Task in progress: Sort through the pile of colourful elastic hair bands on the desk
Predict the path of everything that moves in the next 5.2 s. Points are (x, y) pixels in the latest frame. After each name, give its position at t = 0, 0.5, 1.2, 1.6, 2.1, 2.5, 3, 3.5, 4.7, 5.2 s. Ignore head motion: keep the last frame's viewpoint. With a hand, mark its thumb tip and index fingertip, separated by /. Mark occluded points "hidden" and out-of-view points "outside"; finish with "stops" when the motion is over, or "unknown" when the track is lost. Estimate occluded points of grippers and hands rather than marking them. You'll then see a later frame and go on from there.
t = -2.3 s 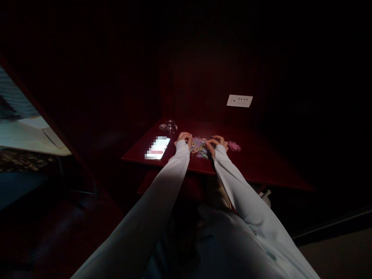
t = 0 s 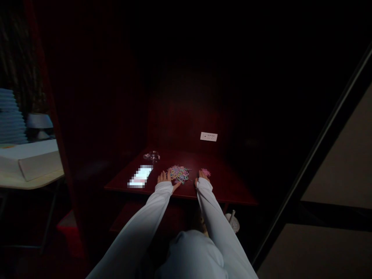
left hand: (179, 182)/(168, 170) (180, 184)/(170, 168) (178, 183)/(172, 169) (176, 183)/(172, 171) (173, 177)/(171, 171) (170, 176)/(170, 173) (173, 179)/(170, 172) (173, 180)/(171, 171) (175, 174)/(172, 169) (166, 156)/(175, 162)
right hand: (197, 178)/(198, 171) (193, 180)/(191, 176) (191, 181)/(187, 181) (190, 180)/(184, 178) (189, 179)/(183, 182) (187, 181)/(180, 177) (182, 176)/(177, 177) (183, 176)/(177, 173) (188, 170)/(188, 170) unknown

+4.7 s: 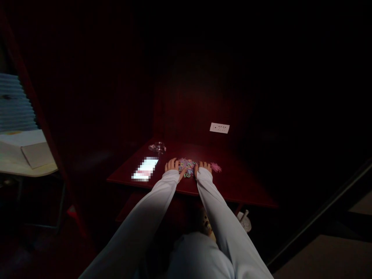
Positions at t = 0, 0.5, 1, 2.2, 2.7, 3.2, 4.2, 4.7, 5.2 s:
left hand: (183, 166)/(180, 160) (174, 147)/(183, 154) unknown

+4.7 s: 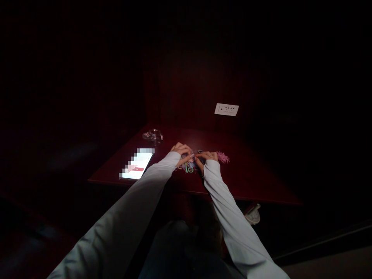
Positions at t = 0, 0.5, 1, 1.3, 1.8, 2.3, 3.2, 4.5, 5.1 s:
pink hair band: (194, 156) (193, 156) (198, 155) (196, 156) (194, 156) (196, 156) (228, 151) hidden hidden
left hand: (192, 156)/(190, 158) (191, 155)/(190, 158) (191, 155)/(189, 158) (192, 155)/(190, 158) (191, 155)/(191, 158) (191, 156)/(189, 159) (189, 157)/(189, 158) (192, 169)/(193, 157) (187, 157)/(188, 153)
right hand: (194, 157)/(193, 157) (194, 158)/(192, 158) (199, 154)/(196, 153) (197, 154)/(195, 157) (195, 155)/(194, 158) (196, 155)/(195, 160) (229, 150)/(228, 154) (198, 155)/(194, 153) (198, 152)/(194, 152)

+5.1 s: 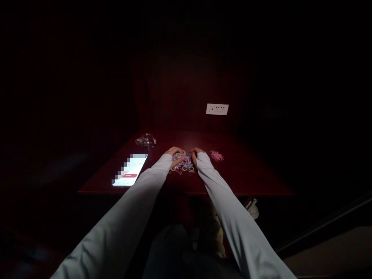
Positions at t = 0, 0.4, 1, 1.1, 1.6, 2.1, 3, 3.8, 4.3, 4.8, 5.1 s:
left hand: (182, 158)/(182, 154) (176, 151)/(178, 148) (171, 150)/(178, 148) (176, 152)/(180, 150) (177, 154)/(182, 153) (175, 153)/(180, 152) (173, 151)/(176, 149) (171, 148)/(174, 149) (157, 135)/(172, 141) (174, 140)/(182, 145) (174, 145)/(179, 147)
right hand: (193, 153)/(188, 152) (192, 152)/(188, 153) (188, 155)/(184, 161) (188, 155)/(183, 161) (183, 158)/(182, 160) (183, 164)/(183, 161) (186, 155)/(184, 154) (186, 155)/(181, 155) (196, 148)/(193, 146) (190, 147)/(185, 147) (194, 146)/(189, 148)

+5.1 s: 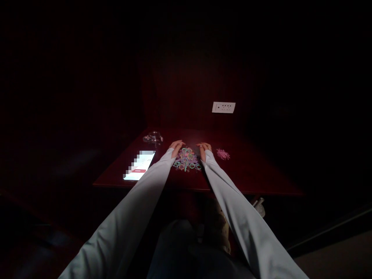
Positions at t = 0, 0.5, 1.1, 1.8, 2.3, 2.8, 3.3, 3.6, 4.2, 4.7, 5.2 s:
left hand: (181, 142)/(186, 145) (192, 164)/(193, 149) (187, 154)/(188, 151) (184, 151)/(185, 149) stops
right hand: (200, 144)/(195, 146) (195, 147)/(191, 150) (195, 144)/(191, 151) (197, 151)/(194, 150) (190, 157)/(187, 157) (185, 161)/(184, 159) (187, 154)/(189, 156) (190, 152)/(191, 154) (187, 156)/(187, 156) (186, 158)/(187, 158) (185, 156)/(187, 157)

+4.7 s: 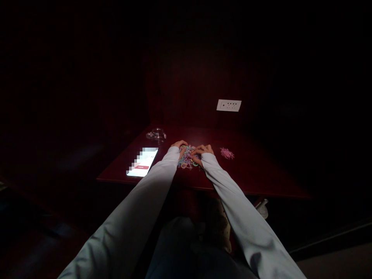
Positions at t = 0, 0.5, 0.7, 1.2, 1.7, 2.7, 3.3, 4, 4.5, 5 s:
pink hair band: hidden hidden hidden (193, 149) (193, 147) (194, 147) (231, 151) hidden hidden hidden
left hand: (184, 149)/(187, 147) (185, 149)/(188, 147) (185, 149)/(188, 148) (187, 148)/(189, 149) (191, 147)/(190, 150) (187, 144)/(189, 146) (184, 143)/(185, 145) (174, 133)/(189, 138) (170, 130)/(184, 139) (174, 131)/(184, 142)
right hand: (189, 157)/(190, 156) (188, 154)/(190, 156) (189, 155)/(190, 155) (193, 147)/(194, 150) (192, 146)/(193, 150) (199, 144)/(200, 149) (233, 145)/(232, 151) (202, 149)/(198, 148) (187, 157)/(183, 151) (196, 149)/(192, 149)

